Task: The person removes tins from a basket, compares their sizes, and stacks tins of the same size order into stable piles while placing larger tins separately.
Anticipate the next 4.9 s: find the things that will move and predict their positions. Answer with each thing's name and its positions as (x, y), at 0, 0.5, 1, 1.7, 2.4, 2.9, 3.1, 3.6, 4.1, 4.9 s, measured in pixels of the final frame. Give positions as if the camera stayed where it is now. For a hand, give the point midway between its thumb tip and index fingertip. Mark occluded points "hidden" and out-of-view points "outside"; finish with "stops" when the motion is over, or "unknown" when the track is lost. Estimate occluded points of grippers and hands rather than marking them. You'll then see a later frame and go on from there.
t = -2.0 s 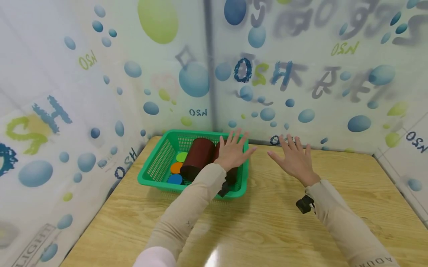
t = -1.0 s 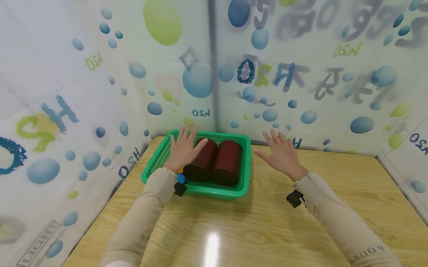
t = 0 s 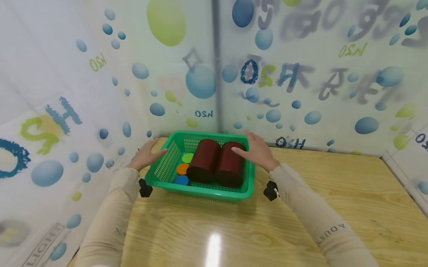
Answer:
right hand: (236, 139) (233, 137) (232, 135) (227, 138) (228, 146) stops

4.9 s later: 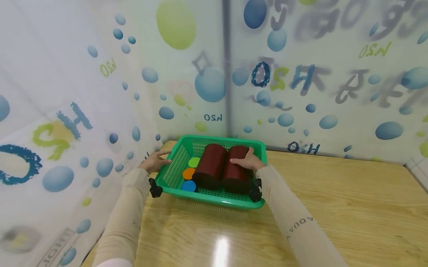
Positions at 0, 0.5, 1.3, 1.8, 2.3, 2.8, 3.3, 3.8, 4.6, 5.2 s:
large dark red tin: (237, 170) (239, 166) (243, 155) (270, 141) (316, 156) (338, 162) (341, 167) stops
right hand: (238, 153) (237, 150) (246, 140) (280, 128) (328, 145) (344, 152) (346, 159) (345, 161) (349, 170) (349, 169)

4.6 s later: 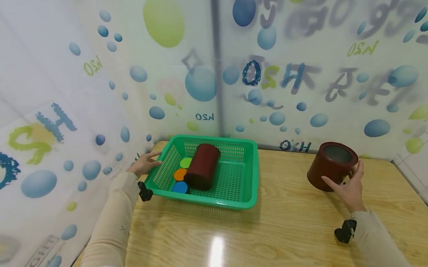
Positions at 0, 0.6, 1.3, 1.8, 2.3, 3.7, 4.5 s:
right hand: (339, 168) (339, 166) (343, 156) (306, 146) (267, 132) (208, 143) (205, 150)

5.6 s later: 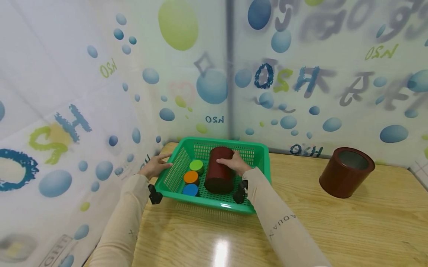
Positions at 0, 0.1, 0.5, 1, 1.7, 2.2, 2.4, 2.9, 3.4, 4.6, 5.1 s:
large dark red tin: (220, 170) (221, 171) (223, 171) (225, 171) (227, 173) (230, 172) (230, 167) (232, 158) (252, 148) (365, 203) (368, 209)
right hand: (222, 155) (223, 154) (224, 153) (226, 155) (227, 158) (229, 156) (229, 151) (233, 142) (257, 133) (377, 196) (377, 204)

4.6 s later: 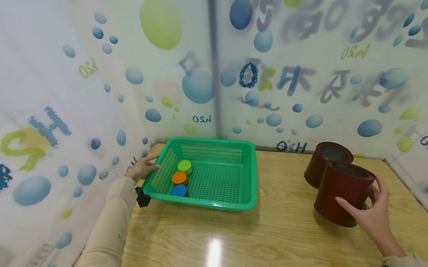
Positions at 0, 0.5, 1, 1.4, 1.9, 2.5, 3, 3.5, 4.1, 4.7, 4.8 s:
right hand: (356, 187) (355, 194) (356, 194) (351, 195) (352, 194) (373, 189) (340, 162) (272, 146) (214, 137) (194, 142) (192, 147)

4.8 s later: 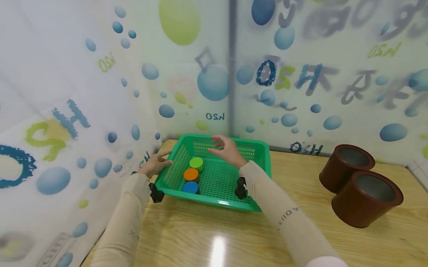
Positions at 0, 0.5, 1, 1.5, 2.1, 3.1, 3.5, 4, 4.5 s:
right hand: (206, 144) (198, 156) (194, 162) (194, 162) (195, 163) (196, 165) (196, 165) (197, 167) (197, 168)

